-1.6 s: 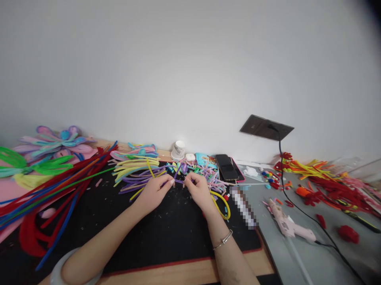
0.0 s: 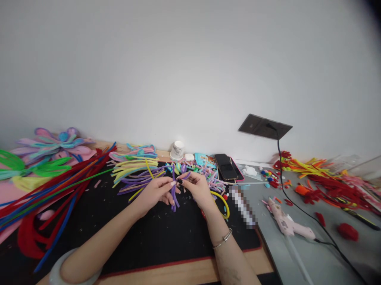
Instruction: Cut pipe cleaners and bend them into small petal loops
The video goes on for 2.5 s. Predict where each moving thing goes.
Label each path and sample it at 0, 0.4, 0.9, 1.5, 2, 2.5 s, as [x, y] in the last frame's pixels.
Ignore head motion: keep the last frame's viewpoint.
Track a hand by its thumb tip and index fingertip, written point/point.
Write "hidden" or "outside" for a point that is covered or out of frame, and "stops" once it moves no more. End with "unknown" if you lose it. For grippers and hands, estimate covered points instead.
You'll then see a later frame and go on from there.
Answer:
purple pipe cleaner: [174, 192] [172, 190] [169, 186] stops
left hand: [178, 183]/[178, 190] [176, 181]/[172, 189] [171, 175]/[167, 184] [173, 178]/[169, 183] stops
right hand: [180, 181]/[179, 179] [178, 181]/[177, 181] [173, 189]/[174, 185] [174, 188]/[170, 188] [175, 188]/[172, 188] [174, 189]/[173, 186]

